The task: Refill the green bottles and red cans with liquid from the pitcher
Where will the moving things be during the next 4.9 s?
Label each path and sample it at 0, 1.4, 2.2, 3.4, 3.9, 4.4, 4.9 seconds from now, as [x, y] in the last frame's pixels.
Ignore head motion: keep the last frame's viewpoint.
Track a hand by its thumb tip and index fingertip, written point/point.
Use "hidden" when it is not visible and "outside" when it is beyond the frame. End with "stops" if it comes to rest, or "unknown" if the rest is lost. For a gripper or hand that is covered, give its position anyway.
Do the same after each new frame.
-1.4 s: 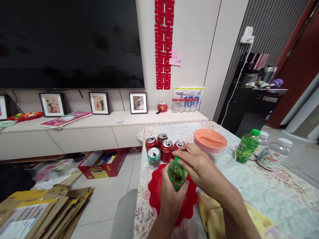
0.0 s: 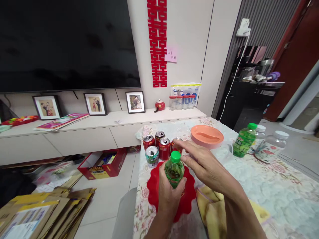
right hand: [182, 155]/[171, 143] [180, 156]/[168, 143] [177, 157]/[168, 147] [174, 161]/[165, 156] [173, 156]/[166, 153] [172, 157]/[167, 154] [179, 155]/[169, 154]

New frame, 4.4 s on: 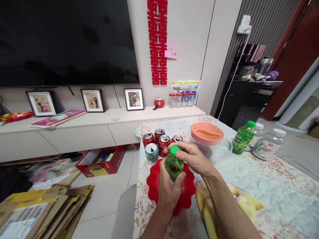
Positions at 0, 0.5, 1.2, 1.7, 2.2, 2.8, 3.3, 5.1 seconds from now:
green plastic bottle: [174, 166] [176, 169] [176, 171] [173, 166] [172, 165] [175, 170] [173, 169] [173, 179]
yellow cloth: [219, 207] [219, 207] [219, 207] [219, 207] [219, 207] [219, 207] [219, 207] [169, 171]
left hand: [183, 170]/[170, 156] [184, 174]/[174, 156] [185, 176]/[176, 157] [182, 170]/[172, 154] [181, 169]/[170, 155] [184, 174]/[174, 157] [181, 171]/[172, 159] [184, 177]/[171, 159]
right hand: [173, 154]/[168, 150] [181, 152]/[170, 150] [180, 151]/[170, 149] [172, 147]/[168, 145] [171, 147]/[169, 144] [177, 150]/[169, 148] [196, 143]/[191, 135] [166, 152]/[170, 161]

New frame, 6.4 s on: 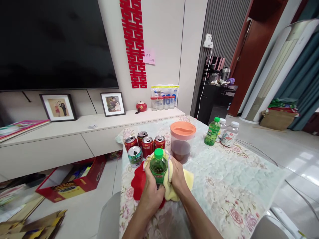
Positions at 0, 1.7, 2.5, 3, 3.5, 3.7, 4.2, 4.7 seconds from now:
green plastic bottle: [159, 170] [157, 160] [159, 174] [155, 159] [156, 160] [156, 161] [152, 157] [161, 162]
green bottle cap: [159, 153] [157, 142] [160, 155] [149, 137] [150, 132] [151, 136] [142, 137] [160, 146]
yellow cloth: [174, 181] [174, 179] [177, 183] [172, 185] [166, 193] [168, 193] [170, 186] [175, 179]
left hand: [163, 181]/[152, 160] [164, 171]/[152, 152] [166, 183]/[149, 160] [164, 166]/[148, 150] [167, 160]/[154, 148] [167, 162]/[154, 149] [166, 157]/[148, 149] [160, 167]/[155, 153]
right hand: [169, 155]/[164, 163] [174, 159]/[165, 156] [174, 161]/[163, 159] [172, 157]/[156, 161] [169, 154]/[154, 158] [168, 155]/[156, 159] [171, 159]/[164, 164] [175, 165]/[171, 153]

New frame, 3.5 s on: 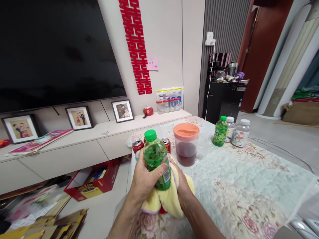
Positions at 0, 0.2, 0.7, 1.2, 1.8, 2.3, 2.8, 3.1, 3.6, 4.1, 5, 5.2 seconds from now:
green plastic bottle: [157, 161] [158, 163] [153, 159] [163, 164] [160, 171] [150, 163] [155, 166] [150, 167] [158, 169] [157, 171] [151, 164] [149, 164]
green bottle cap: [151, 135] [152, 139] [144, 141] [162, 148] [159, 156] [138, 140] [148, 149] [136, 151] [156, 157] [153, 159] [143, 148] [136, 146]
yellow cloth: [168, 194] [171, 194] [173, 187] [176, 180] [176, 184] [174, 186] [172, 190] [171, 191] [174, 180] [174, 182] [172, 189] [170, 191]
left hand: [167, 162]/[156, 150] [168, 163]/[156, 151] [166, 159]/[150, 151] [161, 169]/[158, 155] [160, 178]/[151, 162] [145, 163]/[140, 148] [157, 173]/[145, 156] [154, 174]/[140, 159] [162, 178]/[147, 163] [161, 177]/[144, 165] [156, 170]/[146, 159] [155, 169]/[143, 161]
right hand: [171, 156]/[158, 160] [171, 157]/[160, 161] [174, 160]/[168, 166] [177, 167]/[173, 155] [175, 169]/[167, 160] [171, 160]/[161, 157] [173, 157]/[164, 159] [172, 160]/[167, 166] [176, 170]/[172, 156] [171, 171]/[166, 159] [171, 160]/[164, 158] [170, 161]/[164, 164]

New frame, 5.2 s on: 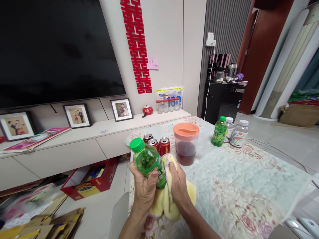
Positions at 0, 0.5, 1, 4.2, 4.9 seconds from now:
green plastic bottle: [149, 163] [160, 167] [164, 171] [155, 168] [155, 163]
green bottle cap: [137, 145] [160, 154] [167, 157] [152, 153] [152, 147]
yellow cloth: [169, 190] [172, 180] [175, 186] [171, 183] [171, 191]
left hand: [155, 168]/[143, 160] [162, 173]/[152, 161] [164, 180]/[150, 163] [156, 176]/[151, 161] [162, 168]/[152, 155]
right hand: [170, 161]/[164, 163] [176, 169]/[173, 155] [177, 159]/[168, 156] [167, 169]/[164, 156] [167, 164]/[160, 159]

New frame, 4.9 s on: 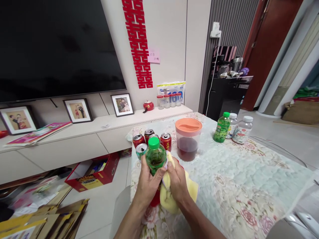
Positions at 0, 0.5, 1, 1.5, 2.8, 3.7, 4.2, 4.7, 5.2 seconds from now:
green plastic bottle: [156, 158] [162, 163] [150, 155] [152, 156] [145, 151] [164, 166] [169, 170] [170, 173] [166, 167]
green bottle cap: [154, 142] [164, 151] [145, 134] [147, 137] [135, 130] [167, 149] [173, 150] [170, 149] [167, 147]
yellow cloth: [172, 186] [173, 173] [171, 184] [173, 184] [171, 184] [178, 171] [184, 165] [177, 166] [182, 182]
left hand: [163, 164]/[153, 150] [168, 174]/[159, 155] [157, 161]/[150, 147] [160, 164]/[150, 151] [152, 156]/[145, 143] [169, 179]/[157, 161] [171, 180]/[159, 163] [171, 181]/[160, 165] [170, 178]/[156, 161]
right hand: [168, 160]/[162, 154] [173, 166]/[172, 151] [166, 161]/[161, 152] [167, 160]/[162, 152] [164, 162]/[159, 153] [174, 163]/[173, 150] [184, 144]/[177, 138] [160, 146]/[164, 151] [176, 150]/[172, 150]

